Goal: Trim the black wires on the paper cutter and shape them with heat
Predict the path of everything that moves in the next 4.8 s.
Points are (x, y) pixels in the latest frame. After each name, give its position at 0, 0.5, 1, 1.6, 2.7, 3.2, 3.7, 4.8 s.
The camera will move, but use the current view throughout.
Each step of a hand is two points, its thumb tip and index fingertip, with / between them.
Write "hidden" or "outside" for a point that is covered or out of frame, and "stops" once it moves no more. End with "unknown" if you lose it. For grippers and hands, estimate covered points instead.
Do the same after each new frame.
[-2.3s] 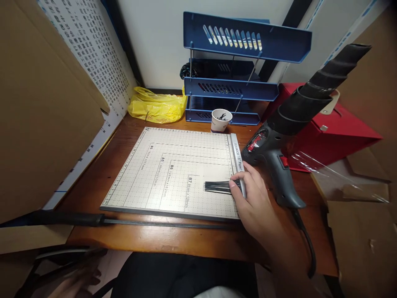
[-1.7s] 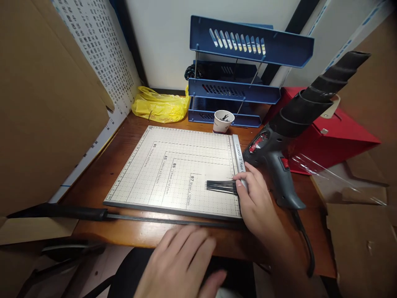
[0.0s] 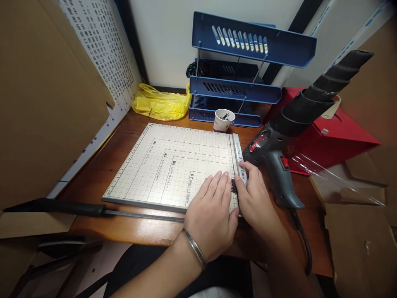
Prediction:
left hand: (239, 208)/(233, 179) (246, 207)/(237, 171) (296, 139)/(266, 127) (234, 209)/(228, 179) stops
right hand: (239, 174)/(237, 164) (293, 171)/(310, 160) (291, 165)/(285, 167) (239, 180)/(246, 162) (237, 180)/(240, 162) (235, 180)/(239, 165) (243, 186)/(237, 165) (240, 174)/(242, 163)

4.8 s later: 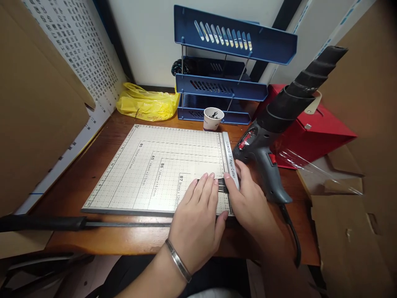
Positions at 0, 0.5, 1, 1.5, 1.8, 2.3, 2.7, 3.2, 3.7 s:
right hand: (230, 173)/(232, 162) (227, 173)/(232, 157) (226, 172)/(231, 158) (228, 174)/(233, 156) (229, 175)/(226, 177) (225, 177)/(226, 180) (226, 177)/(228, 180) (226, 177)/(228, 181) (225, 178)/(228, 168)

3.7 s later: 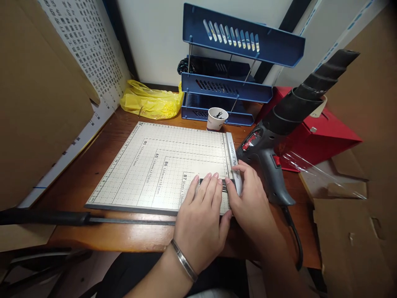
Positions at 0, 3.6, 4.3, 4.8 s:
right hand: (229, 178)/(231, 169) (206, 78)/(206, 50) (232, 177)/(235, 161) (234, 180)/(238, 161)

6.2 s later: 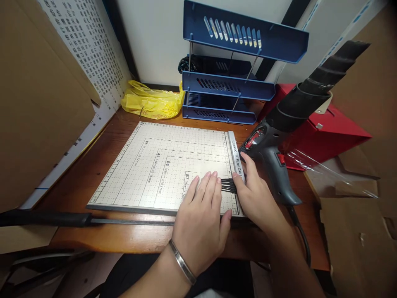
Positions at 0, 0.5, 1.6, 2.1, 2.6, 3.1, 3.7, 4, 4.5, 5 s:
right hand: (234, 171)/(239, 153) (234, 171)/(238, 152) (234, 175)/(239, 155) (234, 182)/(243, 157) (235, 183)/(238, 160) (235, 183)/(238, 161) (236, 174)/(240, 154) stops

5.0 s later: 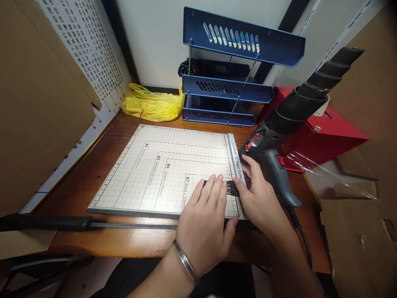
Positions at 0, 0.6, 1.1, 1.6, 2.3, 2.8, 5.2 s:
right hand: (234, 176)/(238, 156) (233, 177)/(238, 158) (233, 182)/(238, 159) (232, 188)/(235, 163) (236, 178)/(238, 161) (234, 181)/(237, 161) (254, 179)/(272, 151)

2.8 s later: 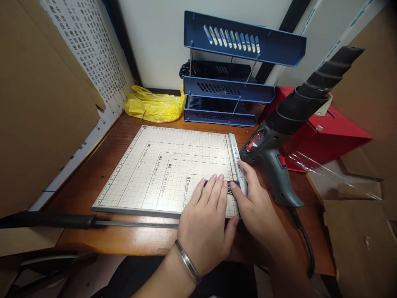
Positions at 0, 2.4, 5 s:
right hand: (235, 181)/(238, 161) (254, 179)/(272, 151) unknown

